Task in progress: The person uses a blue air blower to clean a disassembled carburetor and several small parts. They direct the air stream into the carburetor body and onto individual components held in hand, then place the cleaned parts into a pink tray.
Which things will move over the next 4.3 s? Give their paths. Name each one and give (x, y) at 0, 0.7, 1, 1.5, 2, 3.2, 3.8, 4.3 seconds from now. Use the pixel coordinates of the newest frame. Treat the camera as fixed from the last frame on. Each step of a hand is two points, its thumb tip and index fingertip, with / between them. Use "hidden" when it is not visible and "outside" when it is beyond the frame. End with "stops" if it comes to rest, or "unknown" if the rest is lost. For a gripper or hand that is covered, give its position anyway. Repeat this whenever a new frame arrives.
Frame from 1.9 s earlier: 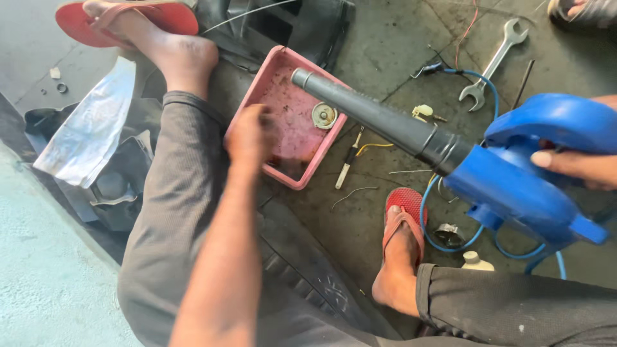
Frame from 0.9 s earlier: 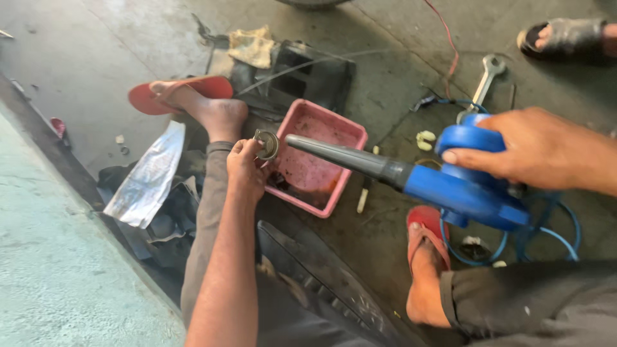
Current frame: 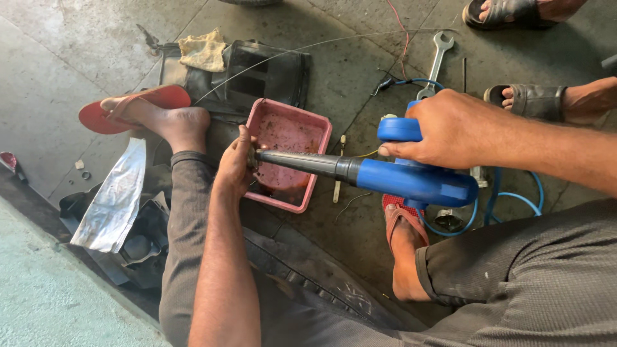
round metal carburetor cap: (253, 155) (254, 155) (251, 154) (246, 154) (250, 155) (243, 148) (255, 141) (251, 144)
left hand: (243, 126)/(261, 137) (253, 134)/(261, 137) (247, 133)/(257, 136) (240, 134)/(251, 136) (242, 135)/(255, 137) (245, 136)/(244, 138) (256, 139)/(259, 135) (262, 147)/(260, 134)
right hand: (382, 156)/(425, 146) (378, 155)/(416, 148) (378, 155)/(418, 145) (372, 155)/(412, 147) (373, 158)/(411, 145) (384, 147)/(424, 138) (386, 144)/(426, 137) (387, 144)/(427, 134)

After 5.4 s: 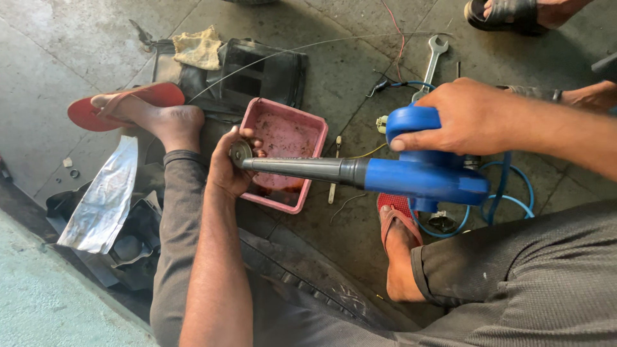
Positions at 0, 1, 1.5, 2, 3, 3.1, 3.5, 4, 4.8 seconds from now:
blue air blower: (405, 174) (501, 123) (496, 129) (477, 132) (438, 160) (431, 164) (417, 167) (411, 160) (418, 161)
round metal carburetor cap: (240, 153) hidden hidden hidden (364, 113) stops
tiny brass carburetor jet: hidden hidden hidden hidden (265, 137) (270, 137) (274, 138) (269, 134) (261, 125)
left hand: (234, 129)/(250, 134) (368, 119)/(356, 118) (350, 111)/(347, 109) (240, 175)/(241, 176) (261, 140)/(265, 146) (264, 140)/(268, 142) (274, 140)/(277, 144) (271, 138)/(276, 144) (262, 127)/(266, 142)
right hand: (395, 150)/(427, 142) (548, 83)/(545, 76) (535, 99)/(530, 91) (479, 117)/(472, 102) (439, 137)/(459, 129) (430, 141)/(453, 134) (407, 148)/(431, 136) (403, 139)/(432, 135) (413, 137)/(429, 134)

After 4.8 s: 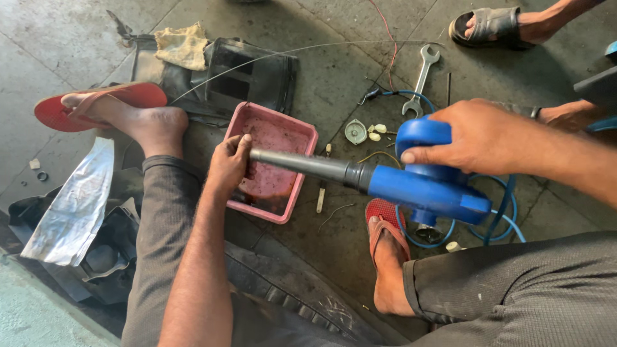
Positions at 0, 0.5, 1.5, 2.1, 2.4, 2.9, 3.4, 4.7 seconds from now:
blue air blower: (410, 185) (435, 154) (426, 164) (419, 177) stops
tiny brass carburetor jet: (247, 142) hidden hidden (389, 144) stops
left hand: (248, 137)/(252, 152) (308, 144)/(306, 153) (228, 184)/(227, 185) (226, 187)/(225, 189) (236, 181)/(229, 180) (220, 150)/(228, 159) (238, 192)/(231, 189) (241, 184)/(230, 188)
right hand: (406, 161)/(421, 156) (458, 126)/(469, 123) (442, 132)/(441, 117) (430, 155)/(434, 136) (430, 155)/(433, 136) (435, 152)/(444, 136) (428, 155)/(430, 137) (425, 155)/(430, 137)

